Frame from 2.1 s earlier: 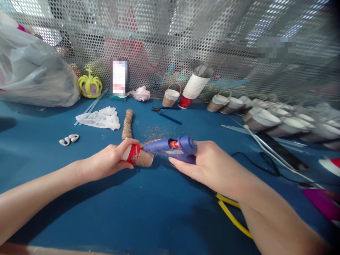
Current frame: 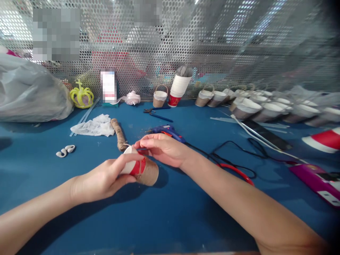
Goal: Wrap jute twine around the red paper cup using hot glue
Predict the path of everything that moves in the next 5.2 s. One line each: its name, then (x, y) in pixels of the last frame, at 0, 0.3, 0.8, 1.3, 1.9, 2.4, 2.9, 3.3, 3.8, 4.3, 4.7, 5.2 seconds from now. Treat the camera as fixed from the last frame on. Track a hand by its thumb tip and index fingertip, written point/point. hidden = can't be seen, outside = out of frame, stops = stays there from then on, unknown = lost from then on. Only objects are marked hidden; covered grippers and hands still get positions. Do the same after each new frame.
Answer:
red paper cup wrapped in twine: (141, 169) (142, 175) (134, 165) (134, 163) (138, 165) (139, 168) (140, 167) (140, 174) (131, 162) (123, 148) (128, 140) (125, 144)
jute twine spool: (119, 134) (119, 134) (119, 134) (119, 134) (119, 134) (119, 134) (119, 134) (119, 134) (125, 112) (130, 116) stops
left hand: (132, 175)/(142, 158) (133, 182)/(144, 166) (130, 159)/(132, 146) (129, 158)/(131, 146) (128, 165)/(134, 152) (128, 168)/(135, 155) (128, 167)/(135, 155) (131, 176)/(138, 169) (125, 162)/(133, 152) (118, 147)/(122, 129) (123, 144)/(122, 132) (127, 153)/(136, 148)
right hand: (138, 144)/(139, 145) (136, 139)/(131, 158) (144, 137)/(143, 139) (143, 137)/(146, 140) (141, 142)/(144, 144) (138, 146)/(141, 148) (137, 147)/(139, 151) (120, 133)/(125, 127) (123, 112)/(124, 113) (128, 152)/(128, 151) (130, 150)/(129, 143) (126, 159)/(131, 152)

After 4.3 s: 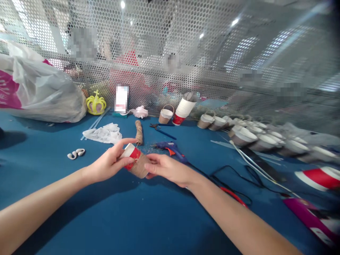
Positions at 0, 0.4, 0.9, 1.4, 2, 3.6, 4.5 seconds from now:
red paper cup wrapped in twine: (136, 160) (141, 153) (138, 156) (135, 148) (133, 148) (137, 150) (133, 145)
blue hot glue gun: (171, 148) (171, 148) (171, 148) (171, 148) (171, 148) hidden (182, 136)
scissors with red and yellow handles: (229, 193) (229, 193) (229, 193) (206, 196) (206, 196) (197, 189) (187, 186)
left hand: (133, 158)/(136, 142) (138, 157)/(134, 144) (141, 165)/(146, 161) (131, 149)/(140, 157) (130, 151)/(139, 155) (133, 153)/(141, 156) (130, 148)/(137, 150)
right hand: (142, 165)/(139, 163) (144, 163)/(141, 156) (138, 170)/(140, 164) (218, 209)/(202, 194) (238, 215)/(208, 189) unknown

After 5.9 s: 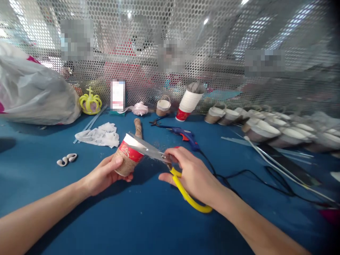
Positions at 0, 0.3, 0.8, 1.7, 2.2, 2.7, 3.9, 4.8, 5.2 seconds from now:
left hand: (122, 158)/(133, 162) (121, 158)/(133, 164) (121, 157)/(132, 163) (128, 162)/(132, 163) (130, 163)/(133, 163) (131, 163)/(132, 161) (131, 166)/(132, 162) (130, 163)/(134, 163) (123, 157)/(133, 161)
right hand: (159, 174)/(166, 159) (160, 173)/(166, 162) (160, 173)/(165, 164) (159, 175)/(167, 164) (160, 180)/(167, 161) (159, 174)/(169, 165) stops

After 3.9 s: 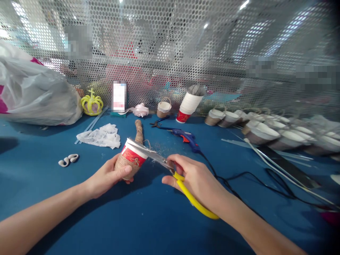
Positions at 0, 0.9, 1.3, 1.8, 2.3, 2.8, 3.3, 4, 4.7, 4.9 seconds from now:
left hand: (133, 166)/(133, 163) (132, 164)/(135, 164) (125, 157)/(135, 162) (133, 164)/(135, 163) (124, 156)/(134, 159) (131, 161)/(134, 161) (123, 156)/(134, 159) (132, 164)/(134, 160) (130, 161)/(133, 152) (131, 163)/(132, 152)

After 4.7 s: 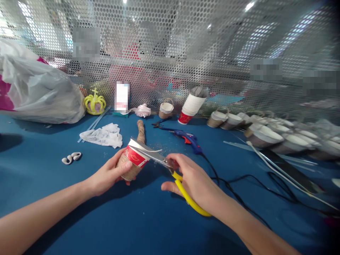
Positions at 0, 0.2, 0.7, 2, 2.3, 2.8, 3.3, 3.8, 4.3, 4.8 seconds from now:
left hand: (133, 160)/(135, 151) (134, 162)/(135, 152) (129, 156)/(135, 151) (133, 159)/(128, 143) (127, 154)/(129, 144) (134, 160)/(133, 150) (125, 156)/(135, 159) (135, 163)/(136, 162) (129, 162)/(137, 165) (136, 167)/(136, 164)
right hand: (159, 183)/(167, 165) (160, 178)/(169, 168) (160, 178)/(169, 168) (158, 178)/(167, 169) (160, 175)/(169, 170) (160, 178)/(167, 167) (160, 177)/(169, 170) (159, 180)/(166, 168) stops

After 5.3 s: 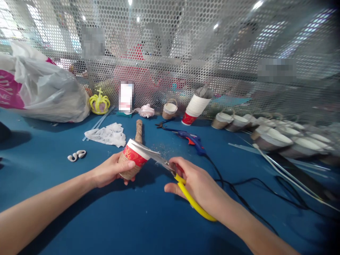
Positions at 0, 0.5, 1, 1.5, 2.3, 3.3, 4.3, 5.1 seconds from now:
red paper cup wrapped in twine: (133, 160) (133, 160) (135, 164) (133, 160) (133, 161) (134, 161) (128, 153) (128, 151)
scissors with red and yellow handles: (172, 169) (173, 171) (170, 169) (173, 171) (171, 170) (169, 172) (182, 185) (174, 209)
left hand: (137, 164)/(140, 165) (139, 165)/(138, 161) (141, 170)/(138, 167) (137, 167)/(139, 160) (142, 170)/(138, 162) (142, 170)/(138, 161) (133, 153)/(133, 154) (132, 154)/(133, 150)
right hand: (162, 183)/(169, 170) (162, 179)/(171, 172) (160, 183)/(169, 170) (162, 179)/(171, 172) (161, 179)/(170, 172) (160, 182)/(169, 174) (179, 206)/(180, 191) (167, 172)/(169, 175)

